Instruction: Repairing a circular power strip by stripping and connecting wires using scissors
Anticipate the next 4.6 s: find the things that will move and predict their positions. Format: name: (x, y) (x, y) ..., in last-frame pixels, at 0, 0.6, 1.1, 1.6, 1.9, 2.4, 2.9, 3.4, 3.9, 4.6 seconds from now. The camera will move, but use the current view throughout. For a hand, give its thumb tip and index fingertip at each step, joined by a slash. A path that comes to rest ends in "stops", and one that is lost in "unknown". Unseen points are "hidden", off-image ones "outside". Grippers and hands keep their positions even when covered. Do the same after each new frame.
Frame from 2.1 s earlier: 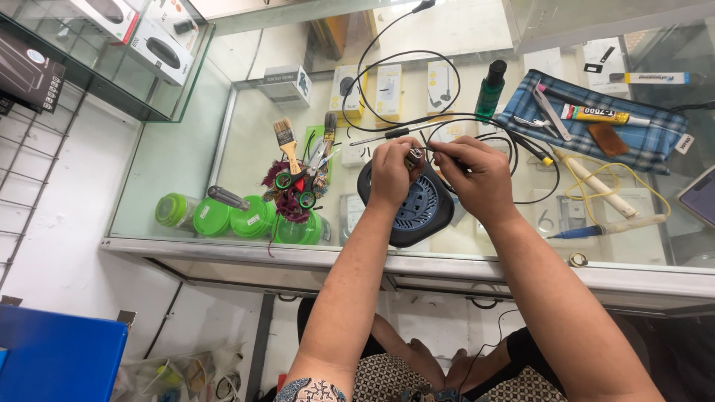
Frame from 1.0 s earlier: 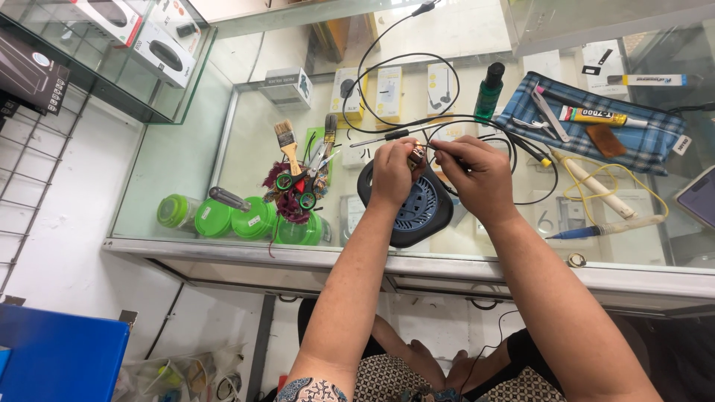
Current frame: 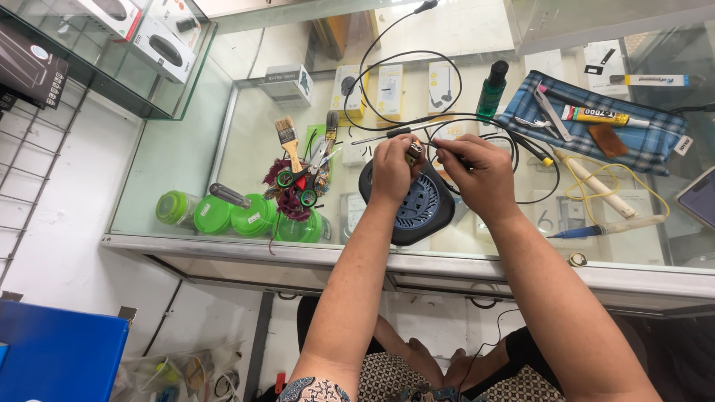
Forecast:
black and blue power strip reel: (412, 202) (412, 202) (412, 202) (412, 202) (412, 202) (412, 202) (412, 202) (412, 202) (375, 197) (374, 200)
yellow esc lighter: (413, 153) (414, 154) (418, 154) (340, 185) (323, 200) stops
left hand: (413, 139)/(424, 159) (413, 138)/(425, 158) (417, 138)/(431, 156) (347, 190)/(340, 185) (391, 168)/(394, 160) (416, 158)/(417, 152) (296, 193)/(300, 184) (387, 224)/(395, 207) (387, 248)/(389, 195) (388, 252)/(390, 212)
right hand: (440, 146)/(434, 141) (440, 146)/(434, 142) (441, 147)/(435, 141) (438, 152)/(434, 146) (436, 152)/(433, 148) (432, 157)/(430, 155) (442, 150)/(440, 146) (571, 125)/(559, 114) (563, 116)/(544, 110) (581, 120)/(562, 124)

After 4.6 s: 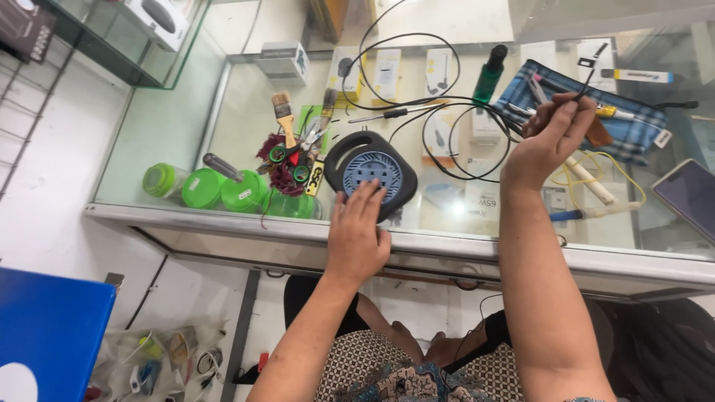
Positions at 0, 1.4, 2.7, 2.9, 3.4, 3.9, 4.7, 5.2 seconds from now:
left hand: (381, 228)/(385, 189) (434, 121)/(442, 129) (434, 119)/(434, 115) (434, 124)/(435, 116) (429, 120)/(433, 105) (431, 121)/(429, 114) (437, 129)/(436, 123) (439, 129)/(437, 124)
right hand: (574, 105)/(555, 109) (453, 117)/(449, 112) (461, 112)/(458, 93) (455, 118)/(453, 103) (459, 112)/(457, 105) (446, 118)/(444, 110) (458, 119)/(451, 112) (453, 121)/(450, 113)

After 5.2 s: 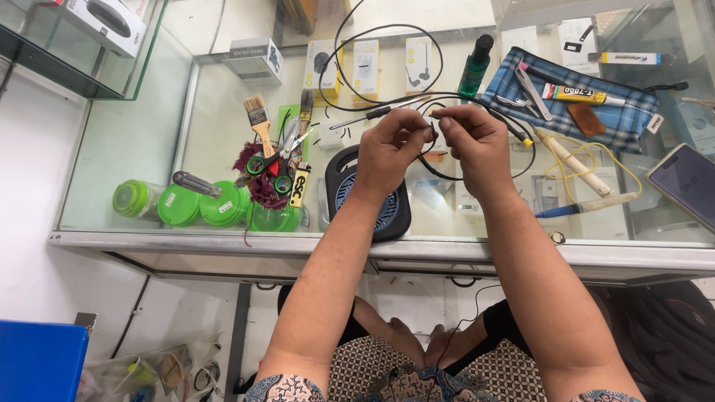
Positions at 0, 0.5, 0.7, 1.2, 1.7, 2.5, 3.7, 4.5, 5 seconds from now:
black and blue power strip reel: (368, 194) (368, 194) (368, 194) (368, 194) (368, 194) (368, 194) (368, 194) (362, 206) (335, 226)
left hand: (427, 130)/(425, 125) (427, 131)/(426, 128) (428, 132)/(427, 127) (426, 130)/(425, 125) (425, 131)/(424, 126) (422, 131)/(424, 127) (420, 142)/(423, 133) (402, 254)/(388, 203) (380, 266)/(363, 215)
right hand: (443, 121)/(438, 112) (466, 114)/(447, 106) (450, 114)/(440, 111) (438, 124)/(435, 114) (436, 125)/(433, 118) (435, 123)/(435, 118) (442, 117)/(438, 112) (482, 155)/(501, 143) (414, 171)/(425, 150)

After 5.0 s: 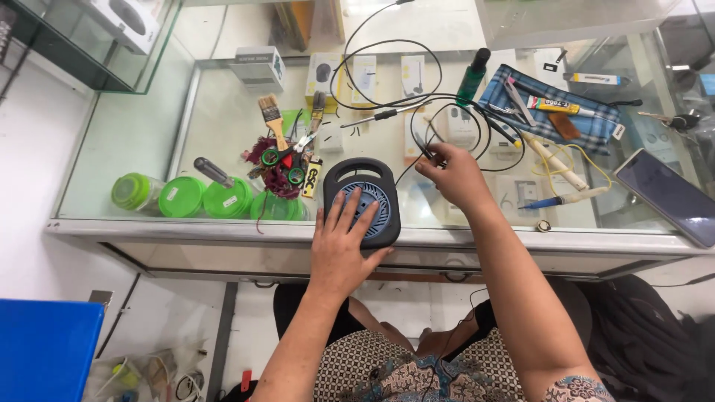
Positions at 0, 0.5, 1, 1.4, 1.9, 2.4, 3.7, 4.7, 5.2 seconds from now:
black and blue power strip reel: (362, 202) (363, 195) (396, 201) stops
green and black scissors: (290, 156) (290, 156) (290, 156) (290, 156) (290, 156) (292, 154) (391, 181) (382, 171) (356, 144)
left hand: (391, 250)/(378, 201) (388, 245)/(381, 195) (424, 149)/(403, 142) (395, 138)/(395, 135) (274, 148)/(279, 141) (289, 177)/(280, 149) (401, 201)/(388, 193) (381, 196)/(372, 194) (383, 149)/(368, 129)
right hand: (421, 166)/(428, 148) (409, 149)/(413, 138) (409, 156)/(414, 145) (403, 157)/(405, 146) (410, 143)/(403, 144) (408, 145)/(399, 146) (414, 146)/(404, 157) (405, 154)/(399, 163) (407, 150)/(399, 161)

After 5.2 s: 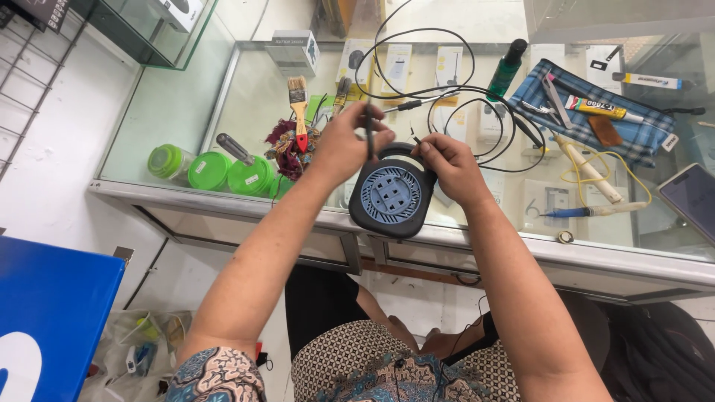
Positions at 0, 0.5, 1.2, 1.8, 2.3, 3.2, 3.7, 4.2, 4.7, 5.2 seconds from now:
black and blue power strip reel: (392, 192) (392, 192) (392, 192) (392, 192) (392, 192) (392, 192) (392, 173) (390, 177) (398, 176) (398, 176)
green and black scissors: (370, 132) (351, 95) (413, 160) (409, 148) (410, 145) (396, 249) (390, 287) (386, 303) (393, 302) (392, 300)
left hand: (395, 139)/(384, 118) (372, 101)/(363, 86) (394, 180)/(387, 180) (386, 166)/(385, 160) (382, 163)/(379, 163) (424, 267)/(415, 245) (412, 297)/(403, 291) (385, 328)/(376, 326) (384, 323)/(379, 321) (388, 317)/(378, 321)
right hand: (423, 143)/(415, 154) (422, 146)/(417, 159) (437, 132)/(427, 141) (428, 143)/(420, 146) (426, 144)/(414, 142) (469, 193)/(449, 177) (428, 244)/(437, 224) (410, 248)/(413, 252) stops

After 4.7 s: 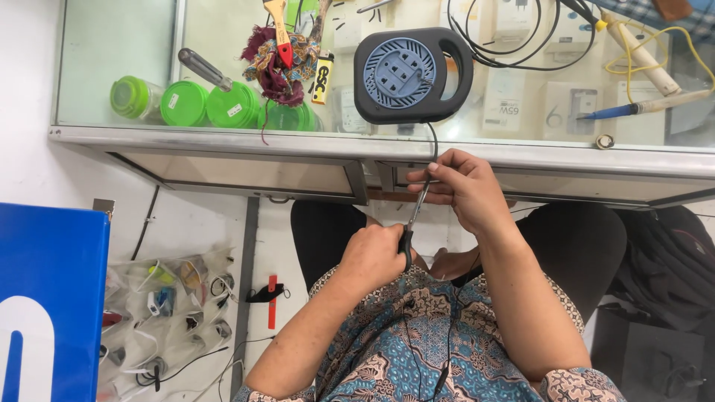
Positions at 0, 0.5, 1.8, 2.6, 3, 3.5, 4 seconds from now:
green and black scissors: (410, 227) (409, 225) (405, 226) (399, 215) (398, 215) (398, 215) (382, 203)
left hand: (402, 249)/(396, 247) (406, 242)/(395, 247) (403, 246)/(399, 252) (388, 237)/(385, 228) (388, 239)/(386, 225) (386, 236)/(387, 222) (369, 228)/(371, 216)
right hand: (429, 166)/(435, 171) (429, 164)/(434, 171) (432, 154)/(428, 163) (416, 159)/(417, 163) (415, 159)/(417, 163) (417, 159)/(419, 165) (438, 146)/(408, 129)

